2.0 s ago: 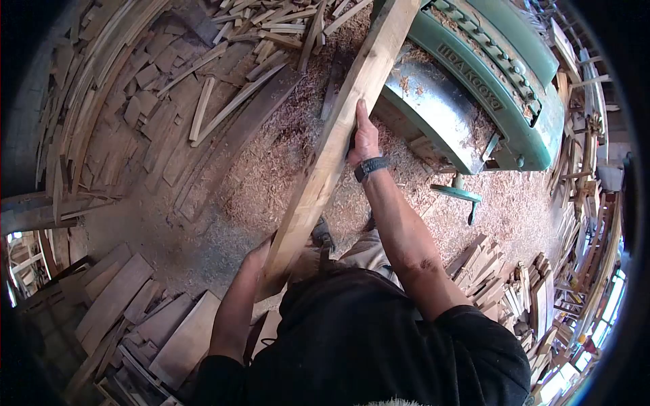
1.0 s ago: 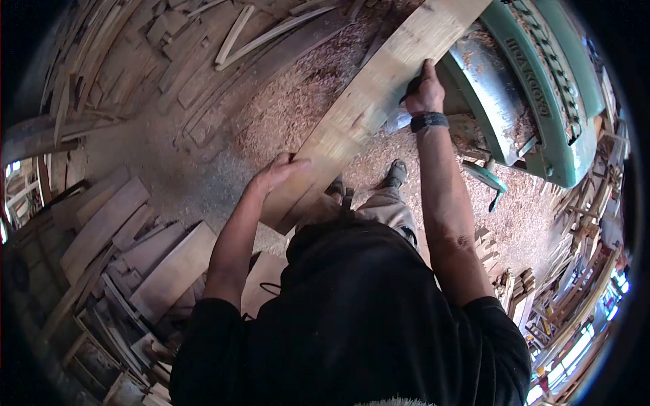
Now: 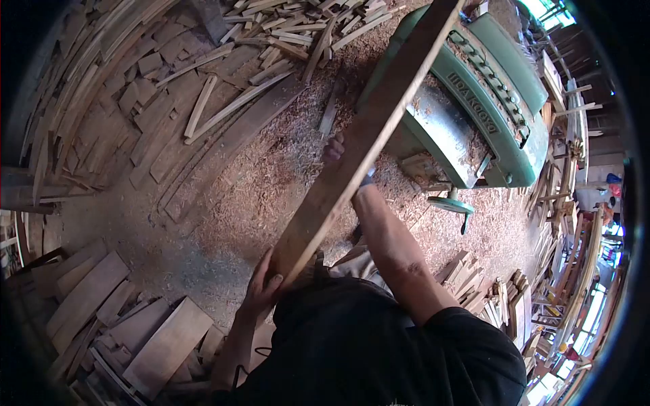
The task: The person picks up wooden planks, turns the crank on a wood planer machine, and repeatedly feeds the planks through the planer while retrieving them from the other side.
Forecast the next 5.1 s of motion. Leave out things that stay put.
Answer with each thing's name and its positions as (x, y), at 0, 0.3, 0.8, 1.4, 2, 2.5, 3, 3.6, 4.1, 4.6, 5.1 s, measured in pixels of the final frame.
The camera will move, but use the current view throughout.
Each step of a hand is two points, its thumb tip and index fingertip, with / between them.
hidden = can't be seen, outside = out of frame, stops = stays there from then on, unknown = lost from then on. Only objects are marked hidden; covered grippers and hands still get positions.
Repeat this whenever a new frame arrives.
long pale wooden plank with knots: (364, 137) (343, 154) (299, 175) (261, 186) (228, 169) (235, 151) stops
left hand: (280, 273)/(271, 251) (260, 290)/(250, 284) (259, 288)/(251, 293) (209, 239)/(203, 248) (170, 209)/(167, 211) (201, 218)/(203, 222) (221, 250)/(222, 250) (289, 240)/(289, 240) (283, 231)/(283, 231) (291, 243)/(289, 242) (354, 289)/(359, 270)
right hand: (357, 130)/(341, 134) (327, 137)/(302, 140) (306, 156)/(289, 163) (250, 177)/(255, 179) (314, 234)/(320, 231) (316, 240)/(324, 238) (324, 260)/(329, 258) (351, 333)/(353, 331) (458, 376)/(451, 385) (463, 366)/(462, 370) (480, 391)/(485, 378)

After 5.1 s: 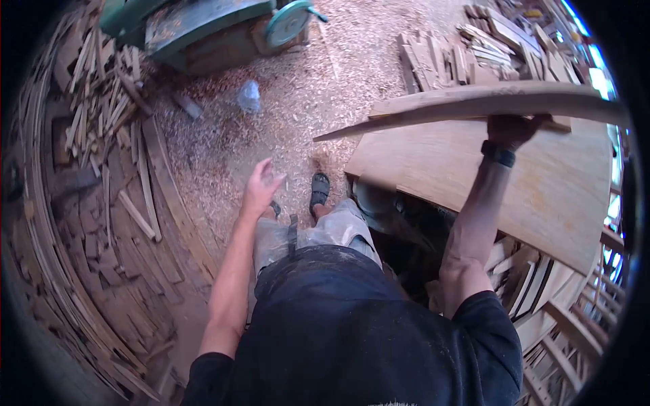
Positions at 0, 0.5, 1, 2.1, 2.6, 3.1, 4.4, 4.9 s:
long rough-sawn tan wooden plank: (477, 106) (425, 133) (372, 105) (286, 151) (272, 142) (252, 137) (254, 123) (253, 118)
left hand: (282, 174)/(271, 157) (297, 185)/(278, 155) (252, 221)/(247, 210) (220, 255)/(233, 251) (242, 297)/(252, 294) (225, 256)/(233, 255) (243, 254)/(248, 251) (239, 238)/(247, 239)
right hand: (541, 114)/(524, 92) (503, 81)/(504, 109) (408, 38)/(377, 31) (234, 158)/(219, 175) (213, 162)/(225, 162) (212, 173)/(223, 175) (218, 139)/(223, 148) (225, 182)/(227, 178)

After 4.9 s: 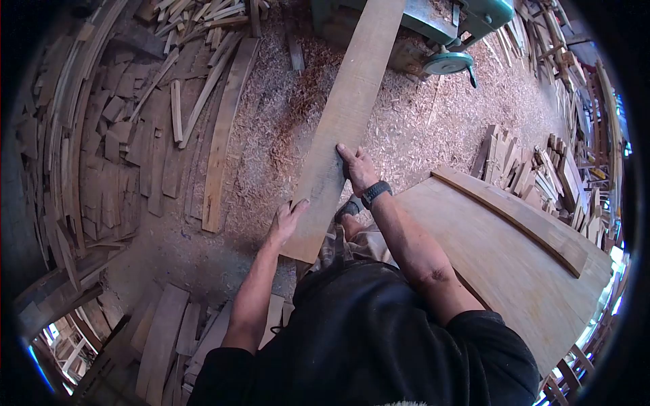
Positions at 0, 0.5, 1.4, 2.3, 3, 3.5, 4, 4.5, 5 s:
long rough-sawn tan wooden plank: (350, 107) (360, 76) (355, 72) (372, 35) (381, 4) outside outside outside outside
left hand: (306, 200)/(304, 204) (317, 182)/(315, 181) (326, 146)/(322, 152) (344, 112)/(336, 124) (353, 86)/(344, 97) (354, 72)/(338, 79) (359, 40)/(347, 47) outside outside
right hand: (340, 144)/(337, 141) (345, 144)/(342, 144) (415, 205)/(412, 207) (421, 220)/(420, 222) (463, 198)/(460, 199) (482, 195)/(477, 197) (492, 177)/(488, 180) (525, 126)/(522, 129) (530, 105)/(528, 108)

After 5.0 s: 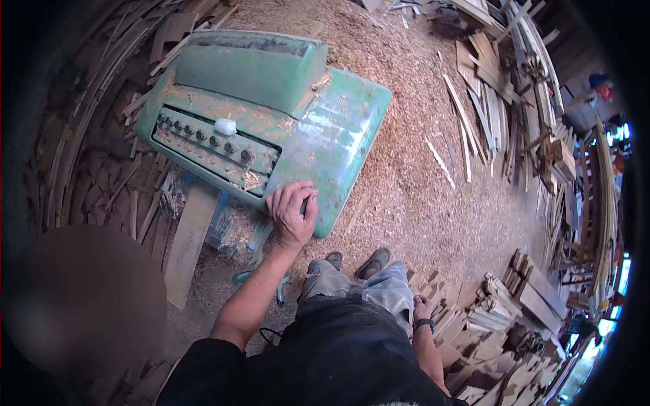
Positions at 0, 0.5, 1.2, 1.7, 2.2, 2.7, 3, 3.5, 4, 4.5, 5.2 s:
long rough-sawn tan wooden plank: (195, 218) (195, 218) (195, 218) (195, 218) (195, 218) (290, 49) (290, 50) (291, 49) (298, 40) stops
left hand: (313, 192)/(312, 188) (306, 76)/(307, 77) (303, 19)/(295, 23) (301, 20)/(296, 26) stops
right hand: (416, 292)/(416, 293) (426, 215)/(426, 217) (428, 156)/(429, 159) (386, 81)/(385, 85) (337, 30)/(336, 35) (315, 30)/(315, 37) (307, 30)/(309, 36) stops

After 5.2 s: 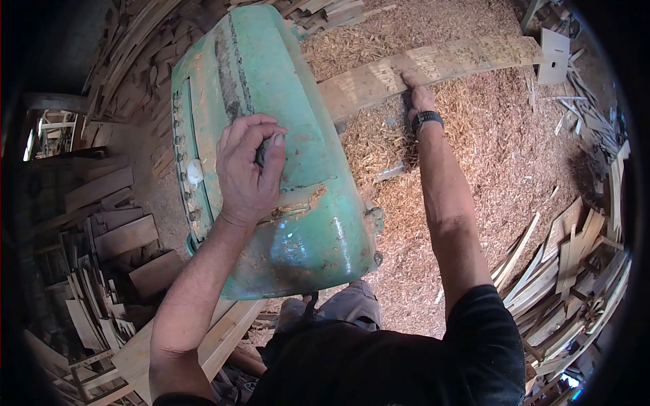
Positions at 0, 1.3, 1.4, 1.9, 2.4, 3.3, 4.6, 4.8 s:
long rough-sawn tan wooden plank: (391, 76) (423, 55) (427, 54) (418, 56) (425, 58) (482, 96) (505, 396) outside
right hand: (405, 71)/(411, 74) (421, 58)/(423, 62) (423, 55)/(426, 60) (437, 53)/(438, 57) (458, 52)/(460, 54) (530, 100)/(531, 97) (552, 326)/(561, 298) (534, 343)/(549, 323)

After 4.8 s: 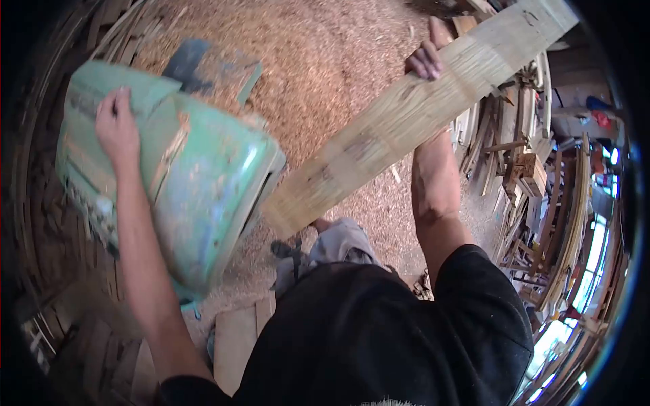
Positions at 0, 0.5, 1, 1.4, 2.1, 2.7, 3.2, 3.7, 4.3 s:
long rough-sawn tan wooden plank: (421, 107) (383, 154) (341, 207) (290, 176) (215, 291) (194, 361) (185, 392) (148, 365) (84, 300)
left hand: (124, 87)/(123, 87) (241, 249)/(228, 232) (235, 305)/(227, 304) (225, 310)/(219, 310) (198, 363)/(200, 351) (206, 380)/(208, 365) (222, 397)/(213, 392) (199, 391)/(191, 385) (114, 384)/(108, 369)
right hand: (450, 45)/(431, 17) (424, 62)/(399, 27) (334, 158)/(251, 139) (336, 121)/(315, 102) (271, 93)/(263, 74) (141, 330)/(124, 275) (90, 356)/(113, 369) (61, 300)/(77, 309) (84, 302)/(85, 299)

